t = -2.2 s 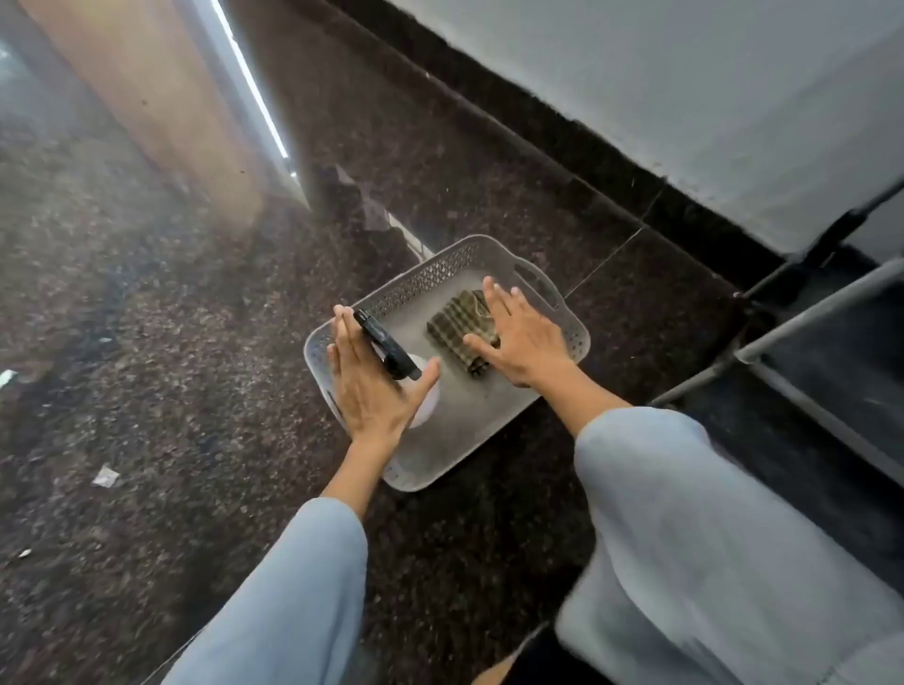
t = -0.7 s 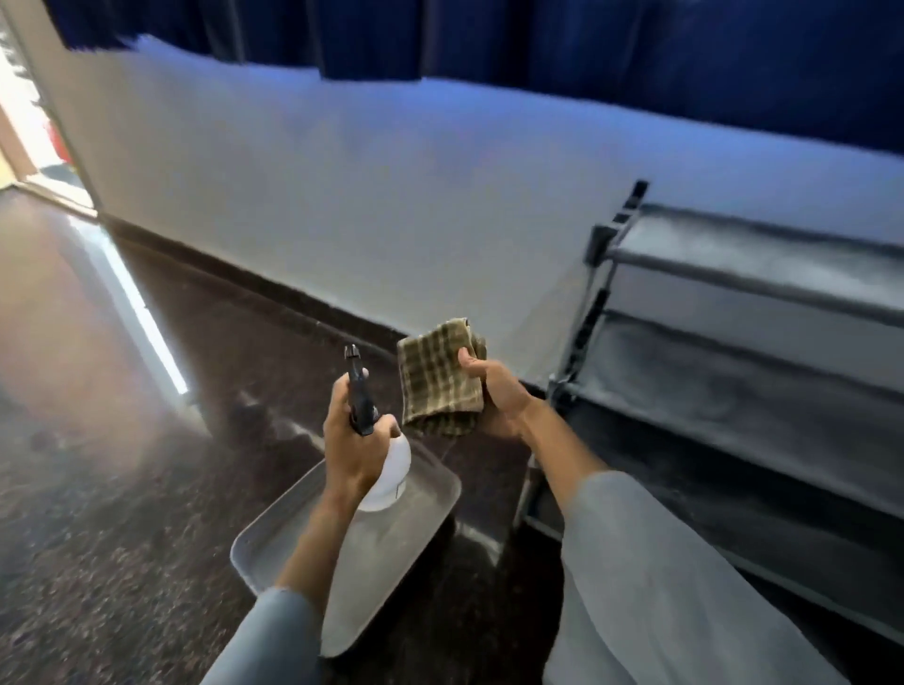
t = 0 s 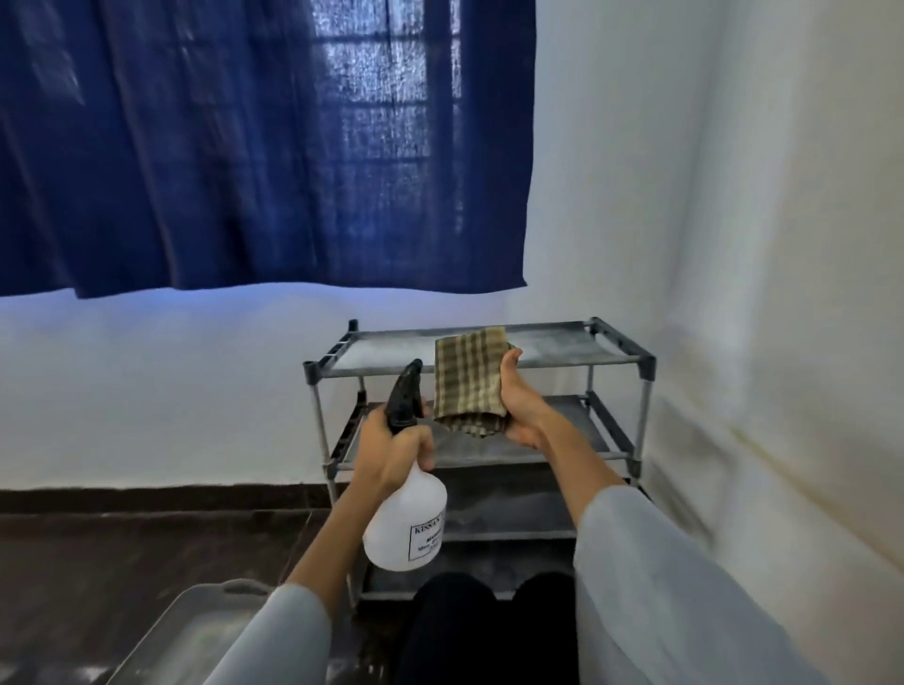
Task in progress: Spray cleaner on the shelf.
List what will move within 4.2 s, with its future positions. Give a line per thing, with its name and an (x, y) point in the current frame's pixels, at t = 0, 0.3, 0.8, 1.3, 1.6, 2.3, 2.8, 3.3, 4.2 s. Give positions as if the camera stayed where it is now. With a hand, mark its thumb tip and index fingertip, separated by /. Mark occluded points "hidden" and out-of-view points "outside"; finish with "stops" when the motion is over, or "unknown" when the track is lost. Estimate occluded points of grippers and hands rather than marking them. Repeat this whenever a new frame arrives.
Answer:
white spray bottle with black nozzle: (405, 494) (428, 478) (441, 468) (462, 468) (459, 461) (455, 478) (467, 468) (460, 469) (425, 481)
folded green checked cloth: (470, 379) (498, 374) (501, 373) (514, 371) (524, 376) (530, 368) (544, 366) (547, 364) (498, 396)
left hand: (428, 445)/(429, 422) (463, 410)/(462, 412) (472, 391)/(474, 402) (501, 396)/(496, 401) (489, 389)/(489, 394) (496, 416)/(500, 420) (523, 410)/(519, 415) (503, 413)/(502, 420) (458, 420)/(464, 425)
right hand: (512, 341)/(466, 368) (535, 338)/(494, 363) (532, 343)/(501, 359) (542, 342)/(510, 358) (553, 341)/(526, 360) (564, 338)/(534, 357) (574, 333)/(550, 354) (583, 340)/(552, 355) (515, 372)/(505, 375)

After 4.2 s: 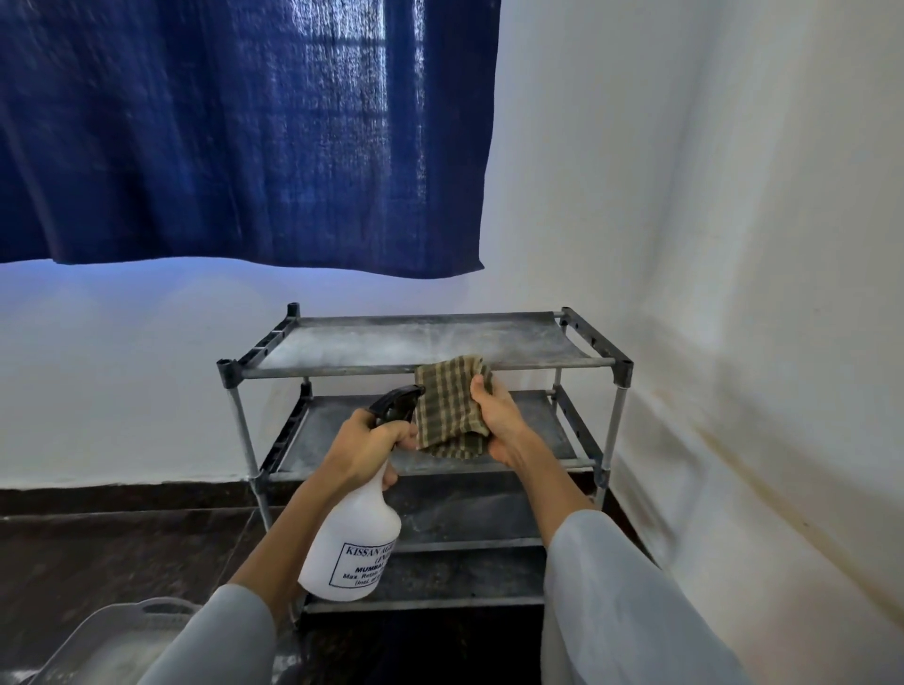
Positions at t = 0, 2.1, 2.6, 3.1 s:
white spray bottle with black nozzle: (357, 518) (369, 522) (379, 514) (356, 529)
folded green checked cloth: (452, 405) (477, 419) (483, 413) (490, 406)
left hand: (401, 441)/(409, 446) (419, 437)/(418, 435) (446, 440)/(446, 445) (429, 463)/(420, 465)
right hand: (473, 377)/(462, 379) (490, 385)/(455, 391) unknown

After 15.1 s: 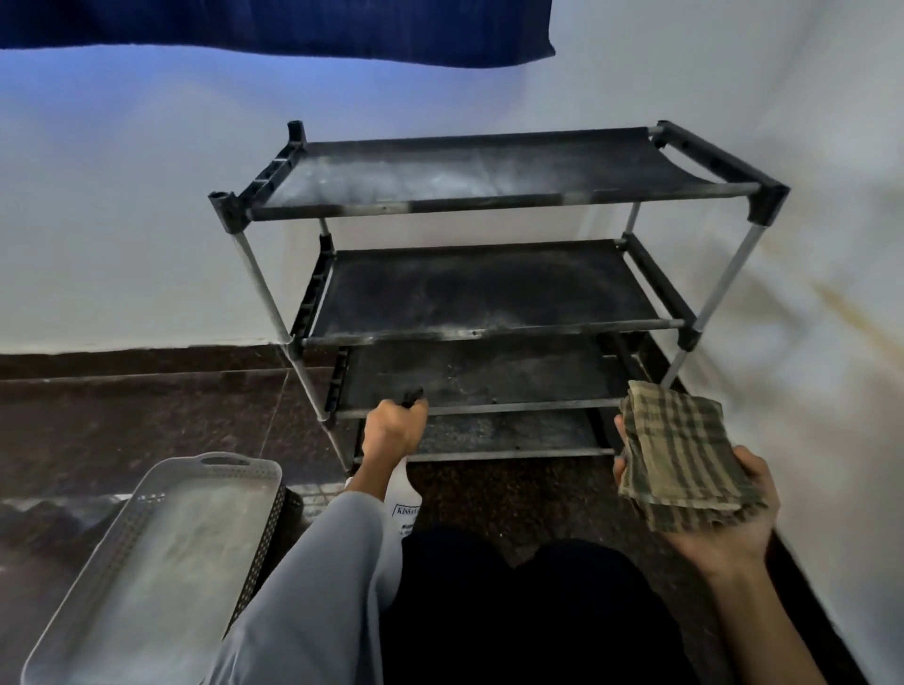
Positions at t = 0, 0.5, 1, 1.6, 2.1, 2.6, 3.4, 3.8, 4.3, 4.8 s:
white spray bottle with black nozzle: (400, 491) (485, 485) hidden hidden hidden hidden hidden hidden hidden hidden
folded green checked cloth: (684, 455) (759, 482) hidden hidden hidden hidden hidden hidden hidden hidden
left hand: (420, 401)/(410, 421) (517, 399)/(507, 420) unknown
right hand: (806, 681)/(718, 611) (777, 468)/(691, 431) unknown

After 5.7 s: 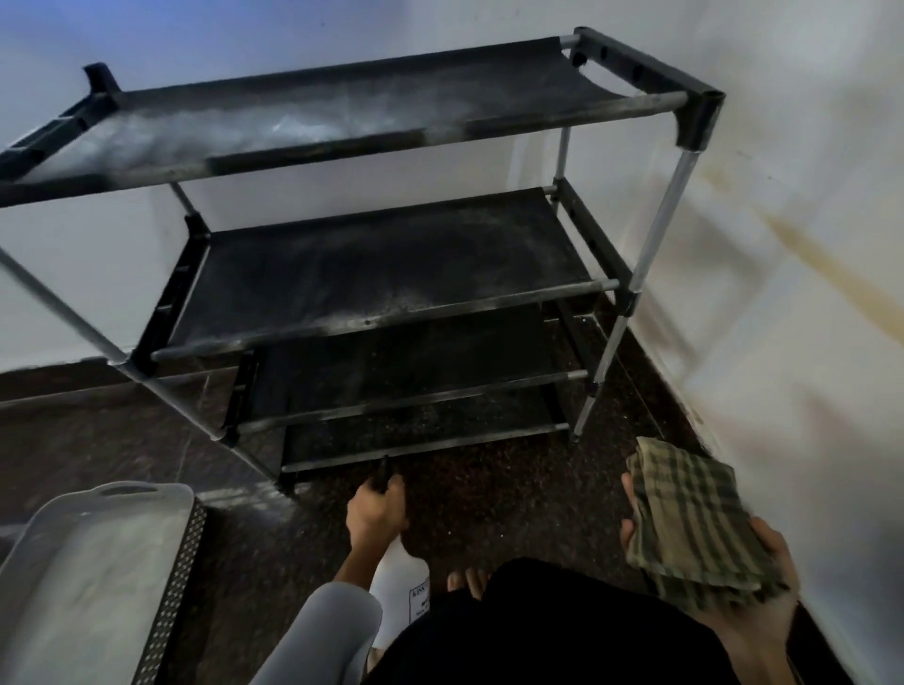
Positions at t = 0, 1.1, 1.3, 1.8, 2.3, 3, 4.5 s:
folded green checked cloth: hidden hidden hidden hidden hidden (45, 525) (1, 574)

